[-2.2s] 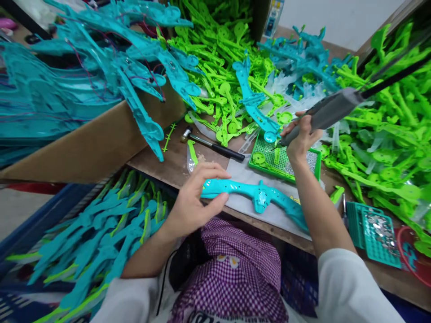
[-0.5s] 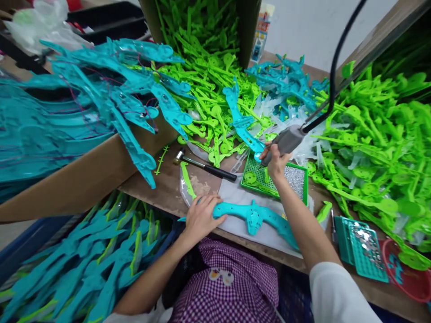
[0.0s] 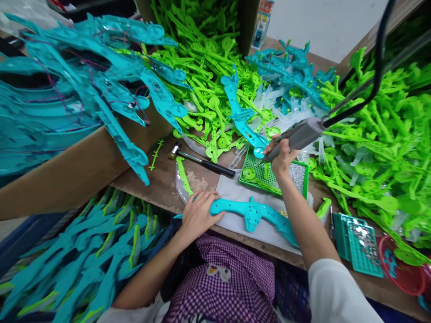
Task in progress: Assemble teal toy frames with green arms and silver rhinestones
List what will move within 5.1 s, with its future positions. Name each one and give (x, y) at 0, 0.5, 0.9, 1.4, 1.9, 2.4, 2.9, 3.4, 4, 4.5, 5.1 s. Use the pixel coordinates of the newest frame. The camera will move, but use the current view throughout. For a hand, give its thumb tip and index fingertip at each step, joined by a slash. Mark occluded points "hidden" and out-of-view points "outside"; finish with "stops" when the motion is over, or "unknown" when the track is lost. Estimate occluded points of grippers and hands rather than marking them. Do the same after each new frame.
teal toy bow frame with green arms: (251, 214) (252, 214) (252, 214) (252, 214) (252, 213) (249, 216) (248, 218) (261, 212) (252, 211) stops
grey electric screwdriver: (296, 139) (322, 149) (324, 148) (293, 138) (291, 139) (277, 180) (263, 187) (270, 185) (329, 143) (324, 140) (407, 168)
left hand: (222, 211)/(221, 199) (224, 211)/(222, 194) (264, 177)/(265, 173) (239, 186)/(241, 176) (226, 214)/(228, 199) (226, 214)/(227, 200) (226, 214)/(226, 202) (227, 211)/(228, 200) stops
right hand: (283, 137)/(273, 139) (306, 149)/(289, 150) (308, 149)/(290, 148) (281, 139)/(271, 142) (278, 140)/(269, 142) (267, 198)/(245, 184) (239, 204)/(232, 193) (237, 186)/(229, 178) (319, 141)/(302, 142) (314, 141)/(300, 141) (384, 177)/(346, 157)

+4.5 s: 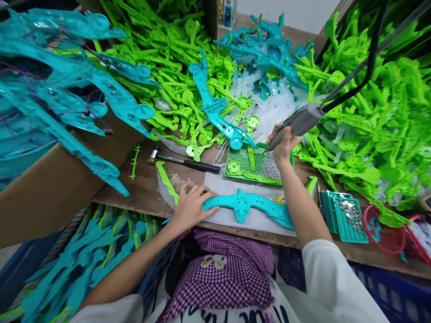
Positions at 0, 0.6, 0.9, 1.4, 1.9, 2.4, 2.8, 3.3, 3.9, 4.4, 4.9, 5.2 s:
grey electric screwdriver: (298, 124) (371, 143) (360, 200) (318, 123) (295, 121) (297, 119) (365, 161) (310, 189) (301, 190) (297, 120) (291, 118) (345, 123)
right hand: (288, 126)/(276, 128) (349, 156)/(318, 139) (346, 218)/(306, 190) (304, 126)/(287, 128) (282, 123)/(271, 129) (286, 121)/(273, 125) (345, 169)/(301, 153) (297, 204)/(274, 187) (288, 204)/(270, 191) (285, 123)/(273, 127) (279, 121)/(269, 125) (322, 139)/(298, 130)

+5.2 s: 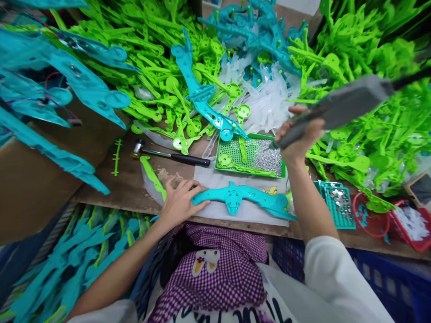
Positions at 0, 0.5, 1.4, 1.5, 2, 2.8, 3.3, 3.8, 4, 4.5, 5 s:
grey electric screwdriver: (337, 109) (315, 186) (318, 174) (348, 156) (286, 106) (361, 167) (333, 188) (326, 189) (381, 165) (284, 105) (288, 107)
right hand: (312, 127)/(288, 119) (302, 205)/(273, 184) (306, 190)/(278, 174) (310, 161)/(283, 149) (273, 109)/(260, 114) (332, 173)/(299, 159) (321, 203)/(291, 186) (317, 204)/(291, 191) (353, 180)/(317, 162) (276, 111)/(265, 116) (275, 113)/(264, 118)

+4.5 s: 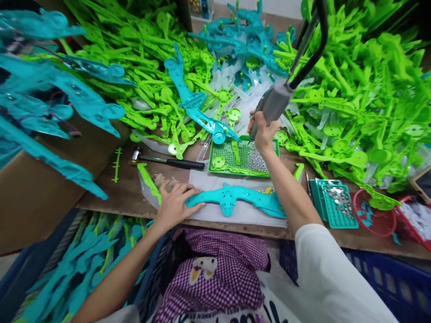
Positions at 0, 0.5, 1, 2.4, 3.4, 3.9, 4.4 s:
teal toy bow frame with green arms: (228, 198) (224, 197) (208, 207) (228, 204) (224, 211) (216, 213) (215, 212)
grey electric screwdriver: (272, 106) (276, 108) (272, 127) (358, 245) (271, 144) (229, 103) (229, 103)
left hand: (203, 203)/(202, 193) (203, 203)/(202, 192) (201, 207)/(202, 194) (203, 204)/(205, 191) (155, 203)/(138, 188) (153, 209)/(153, 203) (145, 212)/(147, 204)
right hand: (259, 112)/(251, 118) (259, 114)/(251, 120) (233, 139)/(229, 142) (334, 248)/(310, 221) (256, 161)/(261, 151) (173, 225)/(167, 233) (173, 221)/(183, 225)

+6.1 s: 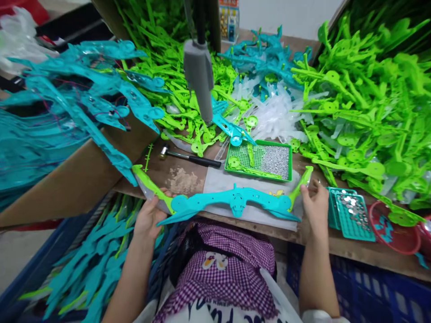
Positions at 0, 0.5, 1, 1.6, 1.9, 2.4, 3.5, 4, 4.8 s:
teal toy bow frame with green arms: (237, 200) (243, 207) (239, 188) (243, 187) (241, 187) (240, 184) (228, 202) (224, 198) (228, 198)
small black-handled hammer: (191, 158) (191, 158) (191, 158) (191, 158) (191, 158) (191, 158) (191, 158) (192, 159) (293, 233)
left hand: (159, 195)/(164, 191) (169, 183)/(174, 181) unknown
right hand: (299, 187)/(310, 180) (318, 178)/(320, 180) (355, 164)/(337, 172) (368, 169)/(347, 173) (370, 178)/(363, 183) (360, 201)/(355, 196) (219, 183)/(218, 184) (177, 156)/(178, 156) (287, 236)/(288, 219)

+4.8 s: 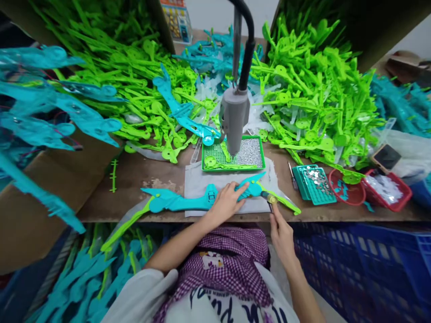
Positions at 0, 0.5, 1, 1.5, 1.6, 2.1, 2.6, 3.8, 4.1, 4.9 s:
teal toy bow frame with green arms: (211, 197) (210, 197) (209, 198) (207, 199) (206, 204) (215, 201) (211, 201) (195, 195) (203, 189) (219, 178)
small black-handled hammer: (275, 214) (271, 211) (303, 221) (260, 192) (228, 205) (170, 235) (136, 242) (144, 191) stops
left hand: (245, 199)/(250, 183) (243, 199)/(248, 184) (243, 199)/(248, 184) (235, 209)/(236, 190) (202, 215)/(200, 203) (116, 238)/(120, 237) (117, 238)/(122, 237) (75, 232)/(60, 239) (188, 206)/(175, 196) (199, 178)/(195, 176)
right hand: (269, 218)/(268, 203) (270, 218)/(270, 204) (290, 219)/(295, 208) (260, 205)/(267, 188) (233, 211)/(233, 193) (183, 222)/(167, 213) (150, 228)/(132, 220) (208, 198)/(206, 183) (211, 196)/(208, 182) (268, 188)/(268, 181)

